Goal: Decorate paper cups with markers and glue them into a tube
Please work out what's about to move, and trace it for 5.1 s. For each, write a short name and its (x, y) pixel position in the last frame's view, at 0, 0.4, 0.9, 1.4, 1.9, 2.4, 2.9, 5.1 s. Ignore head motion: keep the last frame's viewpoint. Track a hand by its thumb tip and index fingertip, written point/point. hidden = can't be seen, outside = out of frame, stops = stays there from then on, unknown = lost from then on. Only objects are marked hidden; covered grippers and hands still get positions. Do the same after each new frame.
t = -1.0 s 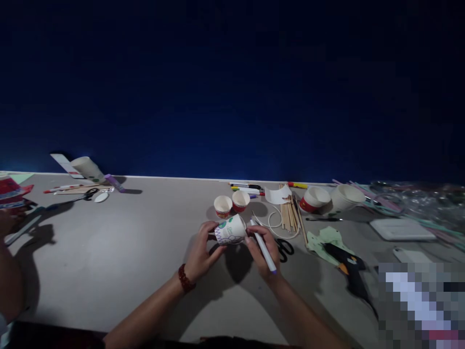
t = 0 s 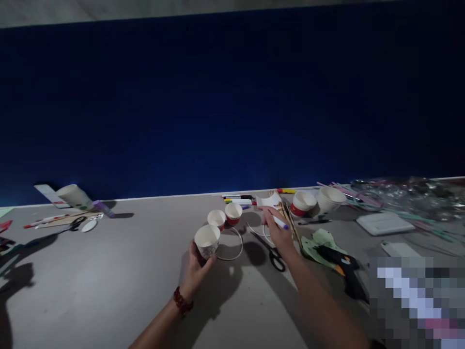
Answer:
white paper cup with drawings: (207, 241) (207, 240) (203, 244) (198, 241) (195, 239) (199, 243) (203, 242) (215, 245)
white marker with purple end: (277, 220) (268, 226) (256, 234) (246, 254) (253, 254) (247, 255) (248, 256) (256, 226)
purple marker cap: (246, 207) (244, 206) (234, 230) (221, 249) (219, 250) (223, 255) (222, 256) (253, 215)
left hand: (213, 253)/(202, 237) (213, 254)/(202, 236) (204, 261)/(213, 241) (194, 252)/(213, 238) (192, 251)/(210, 237) (197, 256)/(211, 238) (198, 256)/(215, 248) (217, 269)/(218, 242)
right hand: (264, 210)/(256, 208) (249, 209)/(241, 207) (240, 229)/(239, 223) (231, 245)/(227, 239) (241, 244)/(237, 249) (238, 243)/(229, 254) (239, 245)/(231, 257) (258, 218)/(251, 213)

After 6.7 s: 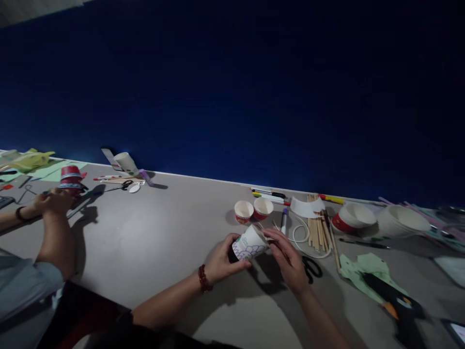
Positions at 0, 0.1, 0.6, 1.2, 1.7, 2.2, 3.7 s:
white paper cup with drawings: (249, 243) (249, 243) (250, 243) (250, 242) (252, 243) (249, 240) (220, 218)
left hand: (251, 265)/(243, 242) (252, 265)/(243, 242) (246, 259)/(244, 237) (246, 254)/(240, 237) (248, 258)/(243, 237) (243, 252)/(241, 236) (216, 223)/(215, 215)
right hand: (271, 244)/(263, 234) (270, 245)/(262, 237) (268, 246)/(264, 249) (269, 246)/(267, 255) (271, 246)/(266, 250) (269, 247)/(265, 251) (256, 232)/(252, 218)

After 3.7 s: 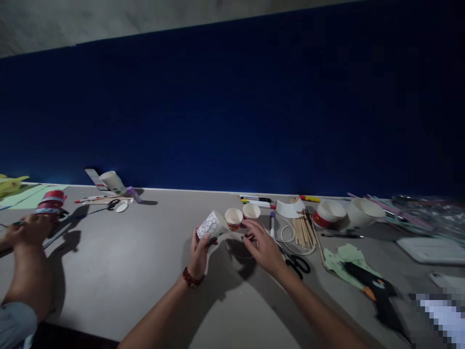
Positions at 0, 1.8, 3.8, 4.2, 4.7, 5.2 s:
red paper cup with patterned rim: (233, 218) (237, 226) (243, 260) (240, 263) (237, 260) (236, 260)
white marker with purple end: (272, 226) (272, 226) (272, 226) (272, 226) (273, 222) (285, 228)
left hand: (208, 233)/(206, 226) (218, 238)/(210, 223) (231, 263)/(224, 241) (250, 278)/(239, 246) (245, 268)/(234, 243) (244, 269)/(235, 243)
right hand: (246, 237)/(241, 223) (239, 235)/(233, 224) (251, 253)/(251, 253) (252, 260)/(249, 258) (272, 221)/(274, 214) (277, 219)/(275, 223)

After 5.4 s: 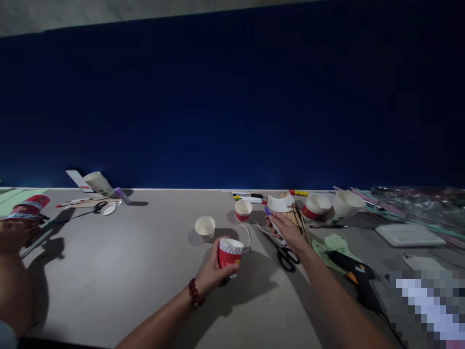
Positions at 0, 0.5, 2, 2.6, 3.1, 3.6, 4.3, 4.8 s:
red paper cup with patterned rim: (230, 257) (230, 256) (245, 264) (248, 269) stops
white marker with purple end: (275, 223) (276, 220) hidden (262, 271) (267, 237) (273, 241) (276, 242) (282, 248)
purple marker cap: (267, 211) (268, 216) hidden (250, 268) (257, 230) (261, 231) (260, 233) (266, 239)
left hand: (237, 265)/(228, 240) (238, 266)/(228, 239) (247, 281)/(240, 244) (245, 264)/(238, 269) (254, 231)/(255, 232) (257, 232)/(262, 233) (257, 233)/(262, 235) (261, 242)/(263, 245)

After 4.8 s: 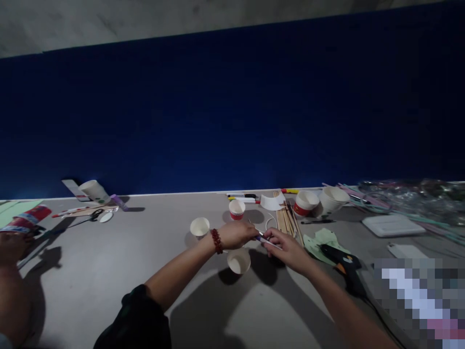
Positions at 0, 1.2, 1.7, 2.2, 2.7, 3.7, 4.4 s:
red paper cup with patterned rim: (238, 262) (233, 251) (233, 251) (234, 246) stops
white marker with purple end: (270, 242) (263, 212) (266, 217) (270, 222) stops
purple marker cap: (258, 236) hidden hidden (255, 215) stops
white marker with green end: hidden hidden (245, 199) (262, 189) (266, 249) (260, 268) (250, 261)
left hand: (254, 240)/(256, 242) (241, 263)/(236, 242) (241, 267)/(233, 240) (245, 264)/(232, 232) (249, 273)/(246, 253) (247, 287)/(238, 286) (218, 233)/(221, 232)
right hand: (262, 243)/(265, 243) (259, 212)/(257, 212) (253, 201)/(251, 200) (267, 196)/(265, 195) (270, 244)/(269, 242) (238, 267)/(245, 279) (244, 257)/(233, 252)

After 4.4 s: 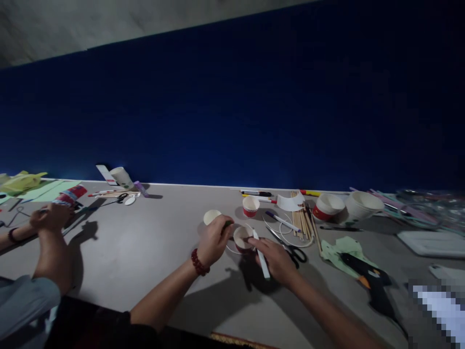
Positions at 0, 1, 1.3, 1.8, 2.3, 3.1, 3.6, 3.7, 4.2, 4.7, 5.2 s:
red paper cup with patterned rim: (243, 239) (243, 255) stops
white marker with green end: (262, 257) (273, 255) (288, 260) (277, 260) stops
left hand: (231, 225)/(234, 225) (249, 256)/(247, 234) (246, 255)/(243, 236) stops
right hand: (255, 253)/(244, 246) (255, 245)/(252, 239) (265, 239)/(254, 236) (259, 247)/(259, 254) stops

